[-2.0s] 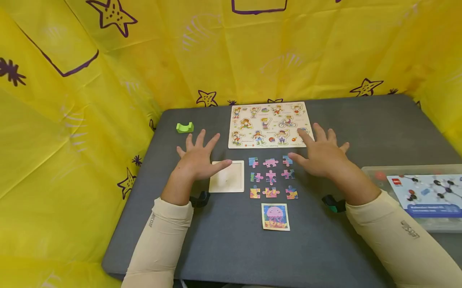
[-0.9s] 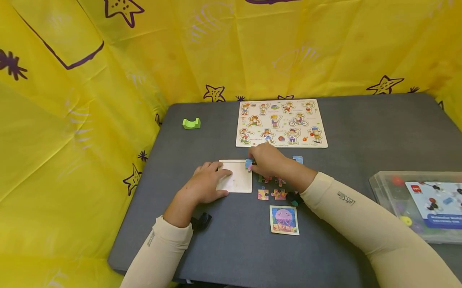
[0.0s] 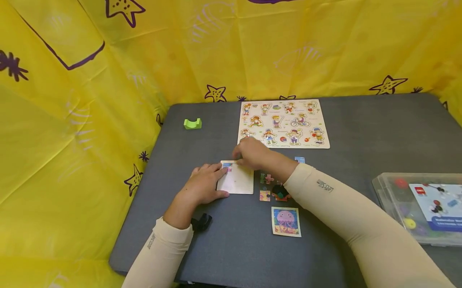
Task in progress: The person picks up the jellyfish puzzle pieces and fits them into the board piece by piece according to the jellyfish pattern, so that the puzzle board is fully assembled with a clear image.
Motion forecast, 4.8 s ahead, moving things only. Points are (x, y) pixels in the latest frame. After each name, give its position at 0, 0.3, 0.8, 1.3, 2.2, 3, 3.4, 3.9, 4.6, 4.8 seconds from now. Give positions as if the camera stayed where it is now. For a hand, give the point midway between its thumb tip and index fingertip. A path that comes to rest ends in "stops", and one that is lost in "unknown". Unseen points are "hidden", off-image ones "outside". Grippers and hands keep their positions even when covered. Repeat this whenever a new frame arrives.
pink jellyfish head puzzle piece: (282, 165) (282, 165) (278, 162) (240, 168) stops
blue and pink corner puzzle piece: (300, 161) (300, 161) (300, 161) (300, 161) (300, 161) (272, 162) (249, 170) stops
left hand: (226, 182) (227, 181) (231, 182) (232, 180) (236, 179) (241, 181) (243, 182) (243, 183) (239, 177) (230, 177)
right hand: (233, 162) (269, 157) (280, 161) (242, 167) (276, 155) (272, 160) (247, 167) (250, 164) (264, 178) (256, 176)

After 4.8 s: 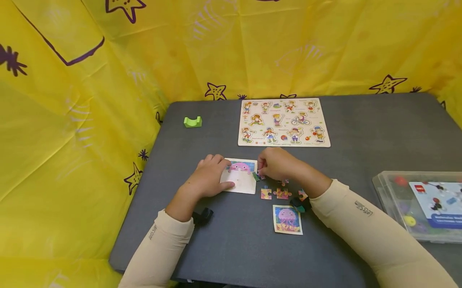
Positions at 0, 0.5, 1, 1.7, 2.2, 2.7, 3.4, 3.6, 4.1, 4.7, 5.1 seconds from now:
green and pink edge puzzle piece: (258, 176) (232, 173) (230, 174) (231, 174) (231, 174) (231, 174) hidden hidden hidden hidden hidden
pink and purple center puzzle piece: (282, 178) (282, 178) (282, 178) (282, 178) (279, 173) (245, 174) (239, 174) stops
left hand: (231, 176) (228, 179) (225, 171) (234, 171) (234, 173) (231, 174) (232, 173) (233, 173) (235, 173) (242, 175) (242, 175)
right hand: (258, 174) (233, 171) (232, 171) (267, 173) (278, 173) (245, 170) (239, 169) (240, 168) (242, 165) (297, 173) (294, 174)

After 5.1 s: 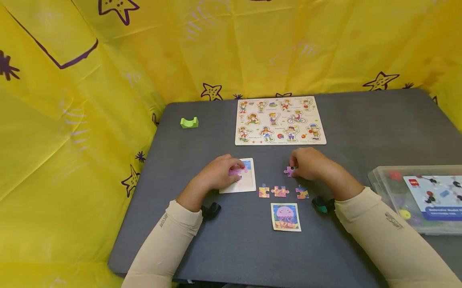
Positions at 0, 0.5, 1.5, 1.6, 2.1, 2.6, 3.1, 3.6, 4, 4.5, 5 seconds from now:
purple and blue edge puzzle piece: (290, 171) (251, 173) stops
yellow and pink corner puzzle piece: (263, 192) (263, 192) (263, 192) (263, 192) (263, 192) (263, 192) (263, 192) (264, 192) (256, 186) (228, 184) (228, 184)
left hand: (240, 174) (237, 174) (239, 171) (239, 171) (239, 171) (239, 171) (240, 172) (238, 171) (224, 179) (221, 184) (222, 182)
right hand: (291, 172) (252, 171) (249, 167) (249, 167) (249, 169) (247, 170) (249, 173) (264, 193) (255, 183) (228, 180) (228, 177)

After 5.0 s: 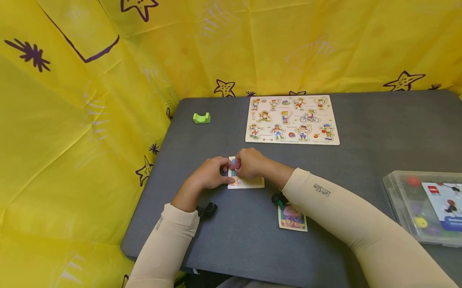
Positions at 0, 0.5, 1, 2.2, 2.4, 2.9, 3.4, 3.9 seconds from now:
pink and orange edge puzzle piece: (288, 190) (288, 190) (288, 190) (244, 179) (243, 179) (247, 180) stops
purple and orange corner puzzle piece: (310, 194) (310, 194) (310, 194) (310, 194) (310, 194) (310, 194) (310, 194) (302, 186)
left hand: (230, 178) (231, 178) (239, 181) (238, 179) (237, 178) (240, 178) (249, 179) (248, 178)
right hand: (236, 173) (238, 172) (279, 183) (246, 179) (247, 177) (256, 171) (302, 187) (300, 185)

